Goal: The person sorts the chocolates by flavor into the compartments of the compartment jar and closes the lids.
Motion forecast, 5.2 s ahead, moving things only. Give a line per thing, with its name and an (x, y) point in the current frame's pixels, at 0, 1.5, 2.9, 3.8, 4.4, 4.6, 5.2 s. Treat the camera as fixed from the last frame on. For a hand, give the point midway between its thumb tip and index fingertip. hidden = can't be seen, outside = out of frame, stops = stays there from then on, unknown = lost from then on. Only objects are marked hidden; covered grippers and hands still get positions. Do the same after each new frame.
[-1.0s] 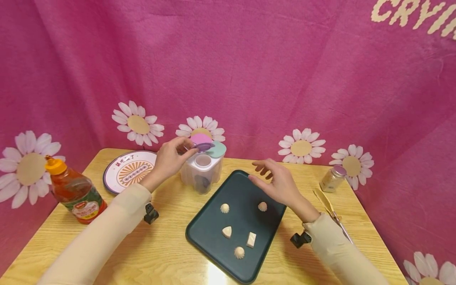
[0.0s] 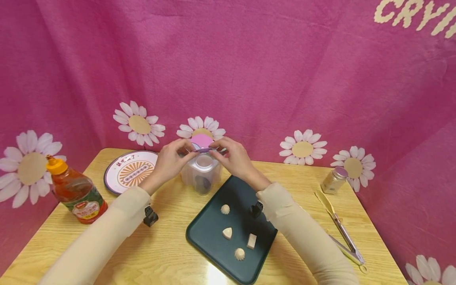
left hand: (200, 152) (203, 164) (213, 163) (193, 160) (201, 162) (200, 161) (195, 158)
right hand: (214, 150) (213, 167) (219, 152) (218, 163) (218, 162) (217, 162) (213, 166)

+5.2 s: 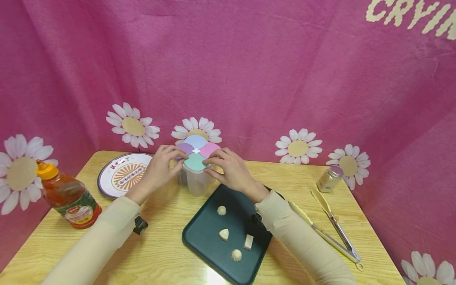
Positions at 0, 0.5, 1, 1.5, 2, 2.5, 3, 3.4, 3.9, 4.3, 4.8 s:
left hand: (190, 160) (194, 165) (196, 166) (195, 165) (197, 162) (196, 157) (196, 149) stops
right hand: (208, 167) (206, 167) (206, 166) (206, 166) (207, 164) (210, 157) (211, 148) (211, 145) (227, 153) (257, 174) (301, 196)

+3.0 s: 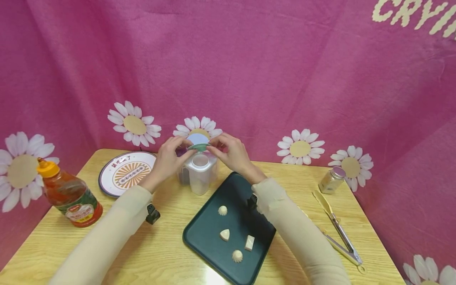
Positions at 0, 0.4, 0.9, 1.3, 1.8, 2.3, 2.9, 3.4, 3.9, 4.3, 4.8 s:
yellow-tipped metal tongs: (329, 226) (329, 226) (329, 226) (329, 226) (329, 226) (329, 226) (321, 227) (323, 227) (328, 221) (311, 223) (292, 230)
right hand: (213, 147) (213, 144) (229, 154) (259, 174) (302, 197) (325, 219) (330, 230) (332, 232) (333, 221) (319, 220) (304, 227)

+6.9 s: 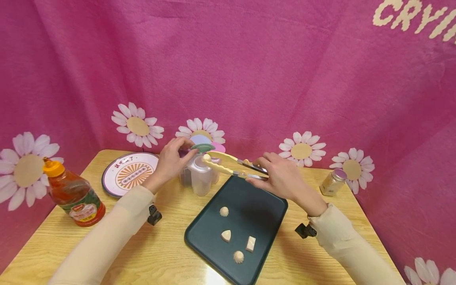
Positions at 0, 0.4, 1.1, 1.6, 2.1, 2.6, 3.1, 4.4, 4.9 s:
yellow-tipped metal tongs: (239, 167) (236, 166) (261, 191) (261, 211) (257, 217) (257, 217) (254, 195) (241, 169) (258, 190)
shell-shaped white chocolate: (207, 158) hidden hidden hidden hidden hidden hidden (200, 184) (200, 184)
round white chocolate: (224, 211) (224, 211) (224, 211) (224, 211) (224, 211) (224, 209) (219, 184) hidden hidden
right hand: (253, 173) (250, 171) (271, 194) (270, 213) (267, 219) (266, 218) (264, 197) (251, 173) (269, 193)

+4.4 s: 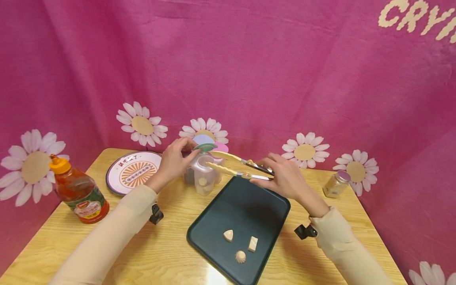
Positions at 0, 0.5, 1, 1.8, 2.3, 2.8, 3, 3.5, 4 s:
yellow-tipped metal tongs: (244, 169) (261, 190) (266, 223) (262, 236) (262, 236) (260, 210) (259, 195) (247, 168) (240, 163)
triangular white chocolate: (229, 235) (229, 235) (229, 235) (229, 235) (228, 234) (224, 206) (221, 190) (211, 161) (207, 158)
right hand: (254, 173) (272, 194) (277, 223) (273, 235) (273, 235) (272, 213) (270, 198) (259, 173) (253, 168)

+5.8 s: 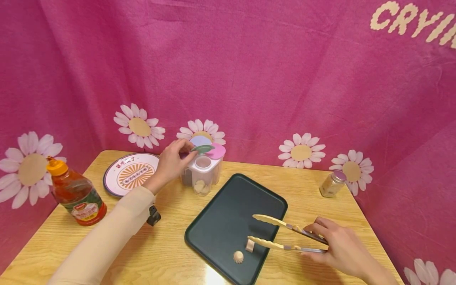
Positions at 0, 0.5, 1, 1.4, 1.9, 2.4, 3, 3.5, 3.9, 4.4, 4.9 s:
yellow-tipped metal tongs: (292, 237) (290, 245) (288, 250) (286, 247) (279, 222) (262, 187) (240, 166) (244, 167) (264, 185) (280, 222) (283, 250)
rectangular white chocolate: (250, 245) (250, 245) (250, 245) (249, 241) (240, 214) (224, 178) (206, 158) hidden hidden hidden hidden
right hand: (302, 240) (299, 248) (298, 252) (296, 250) (289, 224) (272, 190) (251, 170) (257, 172) (273, 188) (289, 224) (293, 251)

